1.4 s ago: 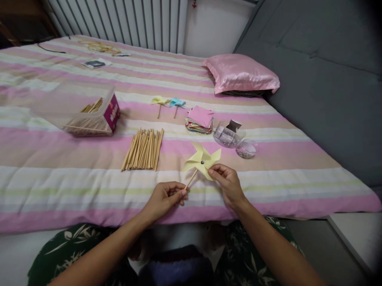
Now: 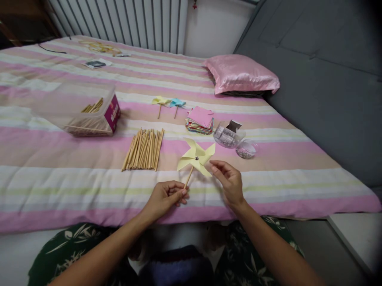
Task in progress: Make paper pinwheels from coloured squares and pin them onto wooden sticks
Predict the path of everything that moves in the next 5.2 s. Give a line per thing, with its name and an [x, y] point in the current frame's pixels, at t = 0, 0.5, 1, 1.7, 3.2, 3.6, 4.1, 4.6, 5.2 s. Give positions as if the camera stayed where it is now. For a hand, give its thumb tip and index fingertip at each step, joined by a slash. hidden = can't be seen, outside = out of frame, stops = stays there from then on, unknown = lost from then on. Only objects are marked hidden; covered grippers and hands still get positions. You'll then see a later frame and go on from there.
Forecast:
yellow paper pinwheel on a stick: [197, 159] [202, 164] [201, 163] [206, 168] [181, 154] [195, 161] [188, 167] [178, 177] [179, 180]
left hand: [188, 191]/[188, 190] [190, 195]/[190, 193] [190, 193]/[190, 192] [190, 197]/[191, 196] [186, 187]/[184, 188] [191, 196]/[191, 197] [173, 180]/[176, 171] [170, 180]/[171, 173] [169, 177]/[169, 178]
right hand: [213, 168]/[212, 161] [219, 169]/[217, 153] [220, 170]/[212, 164] [221, 171]/[221, 154] [200, 177]/[199, 174] [190, 184]/[187, 190] [187, 188]/[185, 192] [182, 193]/[178, 199] [181, 194]/[177, 202]

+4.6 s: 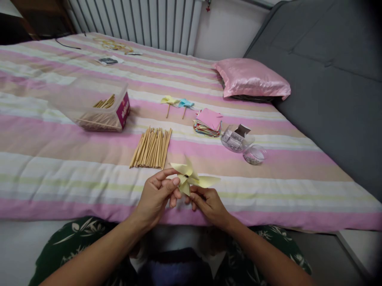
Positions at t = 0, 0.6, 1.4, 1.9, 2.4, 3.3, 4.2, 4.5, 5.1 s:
yellow paper pinwheel on a stick: [187, 177] [188, 181] [187, 181] [187, 183] [195, 165] [181, 176] [178, 175] [168, 167] [180, 156]
left hand: [182, 180]/[181, 173] [181, 177]/[180, 178] [178, 175]/[179, 180] [178, 175]/[178, 182] [171, 170]/[171, 174] [181, 176]/[180, 173] [179, 173]/[176, 169] [170, 167]/[165, 167] [176, 170]/[171, 164]
right hand: [190, 194]/[186, 199] [188, 195]/[184, 203] [187, 195]/[184, 201] [188, 193]/[184, 202] [194, 187]/[189, 190] [188, 200]/[185, 205] [187, 203]/[183, 204] [185, 205]/[186, 201] [188, 195]/[189, 196]

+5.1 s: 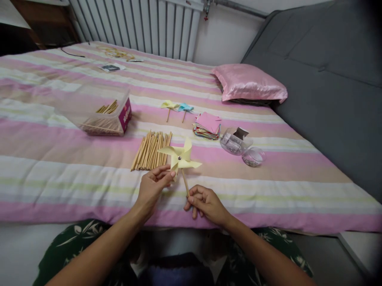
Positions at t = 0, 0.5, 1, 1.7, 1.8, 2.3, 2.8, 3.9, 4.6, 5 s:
yellow paper pinwheel on a stick: [180, 159] [183, 157] [183, 158] [185, 157] [189, 155] [190, 155] [185, 155] [191, 158] stops
left hand: [176, 173]/[172, 167] [181, 177]/[176, 177] [177, 175]/[173, 176] [180, 176]/[175, 176] [184, 181]/[181, 181] [192, 190]/[196, 190] [191, 188]/[193, 196] [192, 190]/[192, 200] stops
right hand: [188, 197]/[189, 198] [189, 196]/[191, 197] [189, 196]/[191, 198] [190, 196]/[191, 196] [191, 195]/[192, 196] [190, 194]/[192, 196] [194, 187]/[193, 192] [204, 182]/[199, 170] [202, 185]/[196, 172] [213, 175]/[219, 155]

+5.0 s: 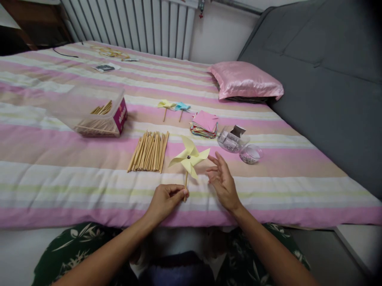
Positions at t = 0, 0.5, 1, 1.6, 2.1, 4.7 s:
yellow paper pinwheel on a stick: [189, 158] [195, 161] [207, 168] [210, 170] [213, 168] hidden
left hand: [189, 190]/[188, 201] [189, 192]/[188, 202] [190, 196]/[192, 200] stops
right hand: [209, 174]/[216, 153] [212, 174]/[213, 155] [223, 172]/[224, 157] [213, 172]/[213, 163] [214, 171]/[214, 162] [212, 162]/[207, 167]

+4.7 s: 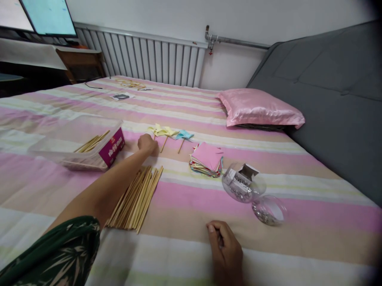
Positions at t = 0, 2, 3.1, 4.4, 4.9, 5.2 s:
wooden stick: hidden hidden hidden [179, 245] [184, 230] [173, 228]

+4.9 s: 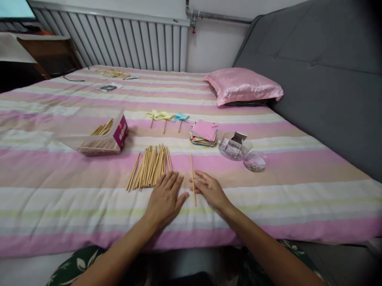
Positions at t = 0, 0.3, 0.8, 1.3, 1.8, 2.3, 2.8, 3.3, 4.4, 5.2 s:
wooden stick: [193, 180] [186, 178] [185, 175] [184, 176] [177, 173] [173, 169] [166, 169] stops
pink paper square: [204, 130] [204, 130] [204, 130] [204, 130] [204, 130] [204, 130] [203, 129] [204, 129] [210, 114] [204, 193]
left hand: [186, 193]/[185, 177] [176, 184]/[173, 176] [193, 206]/[196, 186] [190, 203]/[191, 189] [187, 199]/[188, 188] [185, 197]/[183, 189] [182, 193]/[178, 186] [183, 193]/[179, 186] [182, 193]/[178, 187] [169, 185]/[171, 184]
right hand: [193, 180]/[193, 171] [190, 187]/[187, 172] [194, 179]/[190, 174] [194, 179]/[193, 176] [211, 161]/[209, 157] [208, 138]/[207, 129] [211, 141]/[208, 136] [210, 136]/[209, 136] [215, 122]/[216, 123] [225, 192]/[212, 184]

